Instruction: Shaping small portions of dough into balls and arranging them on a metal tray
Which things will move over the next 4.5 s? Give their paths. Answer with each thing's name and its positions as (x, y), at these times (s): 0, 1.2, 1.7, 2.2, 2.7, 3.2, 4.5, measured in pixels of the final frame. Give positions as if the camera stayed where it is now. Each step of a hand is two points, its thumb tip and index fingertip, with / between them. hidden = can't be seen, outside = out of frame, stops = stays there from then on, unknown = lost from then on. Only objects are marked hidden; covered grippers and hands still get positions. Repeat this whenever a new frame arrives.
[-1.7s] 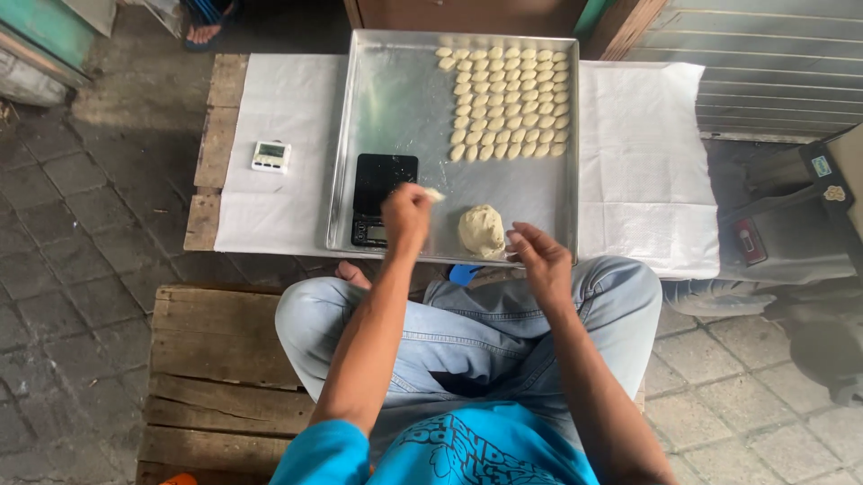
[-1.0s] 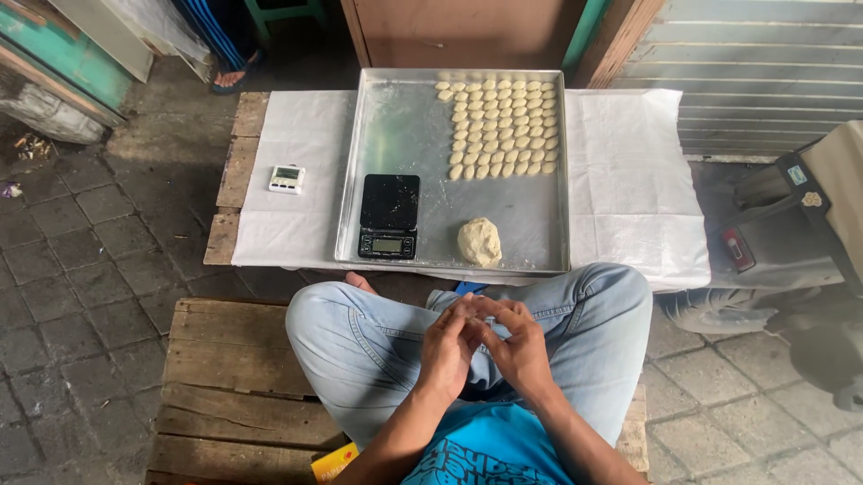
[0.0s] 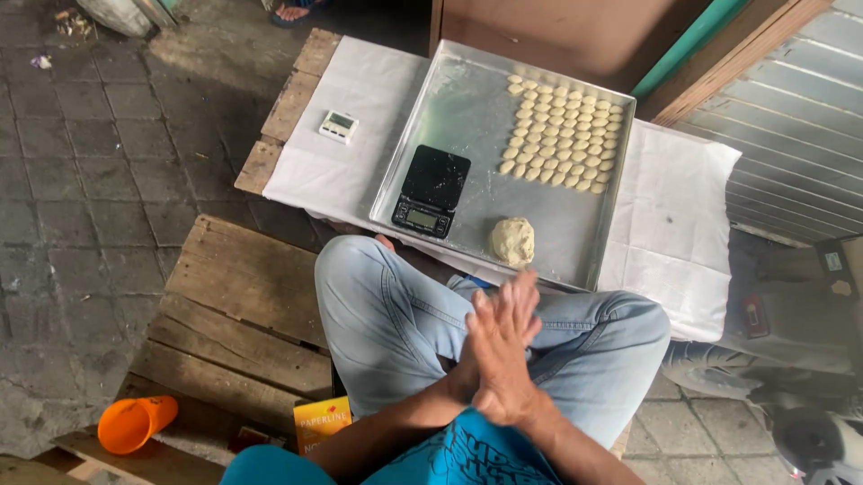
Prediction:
left hand: (512, 364)/(522, 284) (503, 324)/(544, 307) (500, 329)/(533, 321) (519, 340)/(542, 315) (513, 322)/(547, 335) (507, 328)/(546, 302) (509, 302)/(549, 267)
right hand: (490, 391)/(484, 305) (491, 399)/(479, 306) (517, 361)/(521, 286) (491, 396)/(488, 304) (517, 371)/(522, 286) (512, 350)/(520, 290) (613, 285)/(605, 228)

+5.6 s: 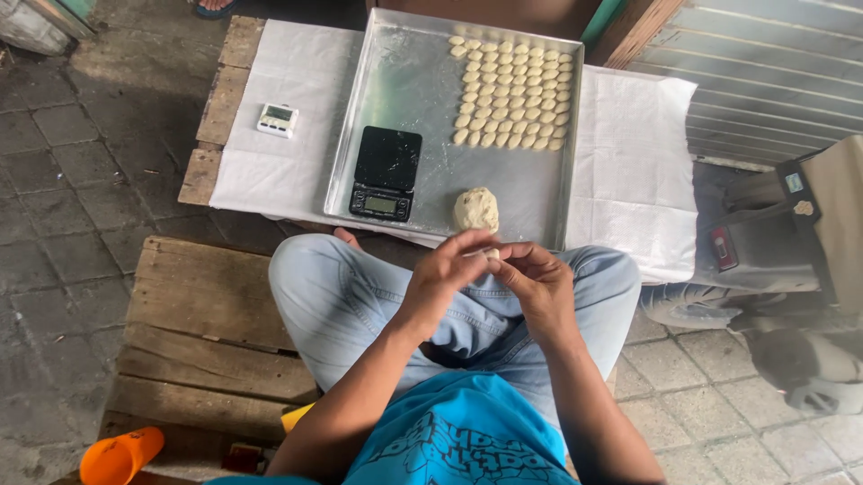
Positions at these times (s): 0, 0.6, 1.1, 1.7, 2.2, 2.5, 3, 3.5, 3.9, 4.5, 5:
large dough lump: (476, 212) (476, 212) (476, 212) (476, 212) (476, 212) (476, 212) (476, 212) (464, 204) (472, 190) (463, 185) (469, 194)
small dough piece: (492, 255) (475, 174) (452, 62) (459, 59) (460, 57) (461, 59) (454, 60) stops
left hand: (480, 253)/(487, 225) (477, 174)/(472, 169) (451, 62)/(449, 56) (455, 57)/(454, 55) (452, 50)/(451, 41) (460, 56)/(462, 45) (463, 53)/(457, 24) (462, 214)/(462, 185) (475, 152)/(460, 170) (472, 176)/(447, 184) (468, 216)/(483, 185)
right hand: (483, 263)/(491, 255) (529, 195)/(530, 195) (558, 173)/(551, 178) (554, 172)/(548, 177) (545, 175)/(542, 179) (543, 175)/(540, 179) (520, 187)/(524, 175) (457, 217)/(463, 178) (482, 167)/(478, 166) (461, 194)/(483, 184) (478, 196)/(492, 200)

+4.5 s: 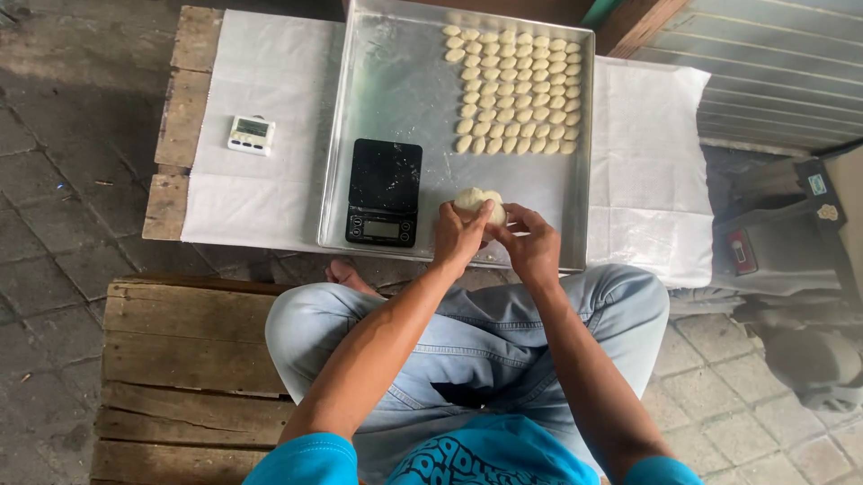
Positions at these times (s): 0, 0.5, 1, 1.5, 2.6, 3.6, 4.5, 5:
small dough piece: hidden hidden (528, 222) (476, 201) hidden (482, 201) hidden hidden
left hand: (492, 204)/(460, 207) (486, 242)/(501, 209) (499, 248)/(497, 188) (477, 201)/(479, 194) (500, 241)/(498, 231) (487, 210)/(473, 192) (512, 232)/(518, 221) (492, 214)/(500, 195)
right hand: (482, 225)/(504, 210) (498, 222)/(510, 222) (535, 222)/(530, 212) (538, 231)/(528, 226) (503, 259)/(509, 247) (516, 245)/(511, 244) (520, 233)/(522, 229) (504, 225)/(509, 198)

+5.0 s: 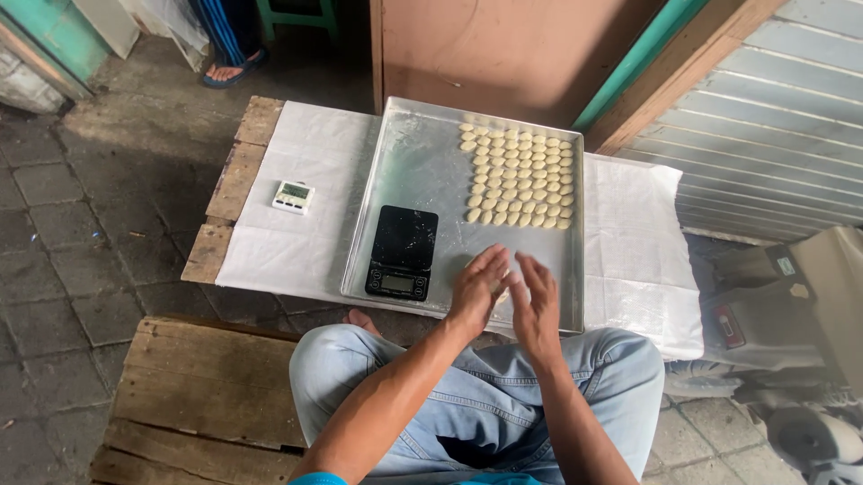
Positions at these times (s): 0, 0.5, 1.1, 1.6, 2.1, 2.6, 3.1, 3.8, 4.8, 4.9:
left hand: (500, 270)/(507, 255) (493, 262)/(540, 264) (497, 266)/(525, 256) (493, 247)/(534, 247) (499, 258)/(530, 246) (492, 275)/(524, 254) (503, 282)/(531, 254) (467, 264)/(515, 227) (461, 279)/(477, 221) (458, 276)/(481, 221)
right hand: (511, 276)/(515, 255) (503, 295)/(511, 235) (499, 285)/(510, 231) (480, 316)/(479, 250) (504, 288)/(514, 228) (500, 291)/(510, 235) (471, 307)/(480, 243) (444, 312)/(448, 239) (458, 294)/(461, 231) (476, 273)/(482, 216)

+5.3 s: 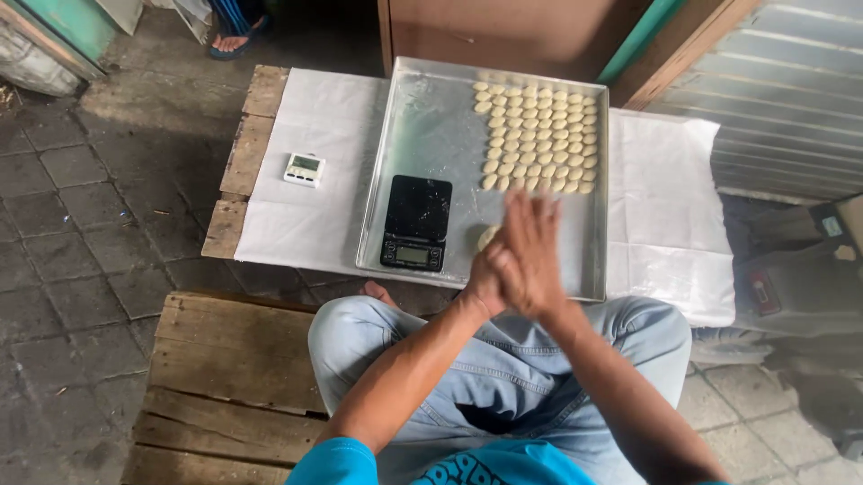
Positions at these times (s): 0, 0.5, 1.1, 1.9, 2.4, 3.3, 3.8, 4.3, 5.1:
small dough piece: hidden hidden hidden hidden hidden (503, 244) (516, 247) (545, 232) (477, 115)
left hand: (477, 227)/(522, 192) (499, 237)/(540, 209) (516, 242)/(535, 209) (508, 222)/(545, 206) (514, 256)/(532, 234) (457, 204)/(512, 184) (485, 200)/(518, 187) (541, 238)/(537, 227) (474, 117)/(473, 113)
right hand: (503, 245)/(513, 181) (501, 261)/(500, 195) (502, 263)/(512, 200) (560, 247)/(577, 200) (565, 244)/(571, 199) (561, 210)/(561, 180) (512, 249)/(520, 238) (543, 236)/(551, 234) (580, 212)/(576, 219)

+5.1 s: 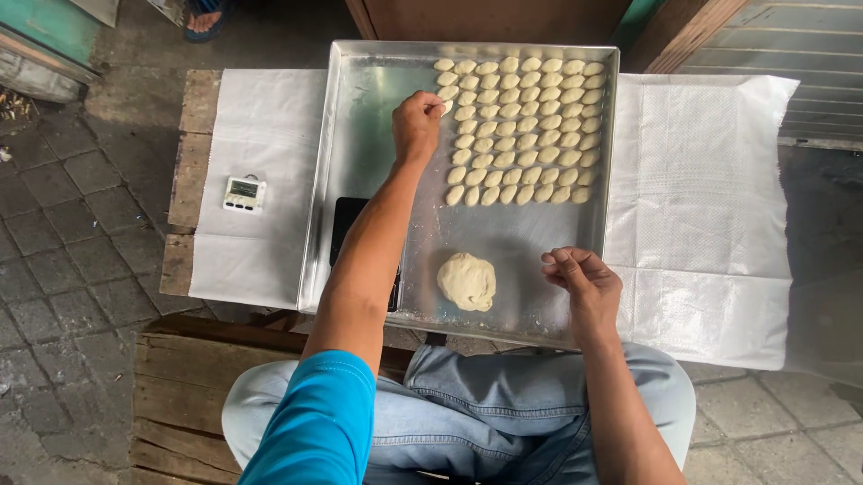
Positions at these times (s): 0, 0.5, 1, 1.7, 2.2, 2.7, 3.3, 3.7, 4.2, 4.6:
large dough lump: (467, 280) (467, 280) (467, 280) (476, 289) (482, 294) (468, 297) (468, 297) (471, 295) (464, 296) (464, 296)
small dough piece: hidden hidden hidden (494, 287) (525, 322) (458, 273) (381, 240) (377, 242) (377, 242) (387, 227)
left hand: (443, 108)/(442, 102) (446, 107)/(445, 102) (443, 178)/(438, 152) (478, 309)/(480, 267) (487, 319)/(481, 260) (463, 280)/(463, 269) (392, 251)/(380, 229) (478, 310)/(485, 294) (477, 300)/(477, 293) (392, 230)/(383, 216)
right hand: (557, 251)/(556, 255) (557, 254)/(555, 257) (501, 288)/(513, 268) (493, 293)/(497, 284) (527, 319)/(528, 308) (505, 317)/(509, 305) (491, 311)/(497, 303) (483, 325)/(488, 322) (498, 324)/(482, 316) (525, 328)/(512, 316)

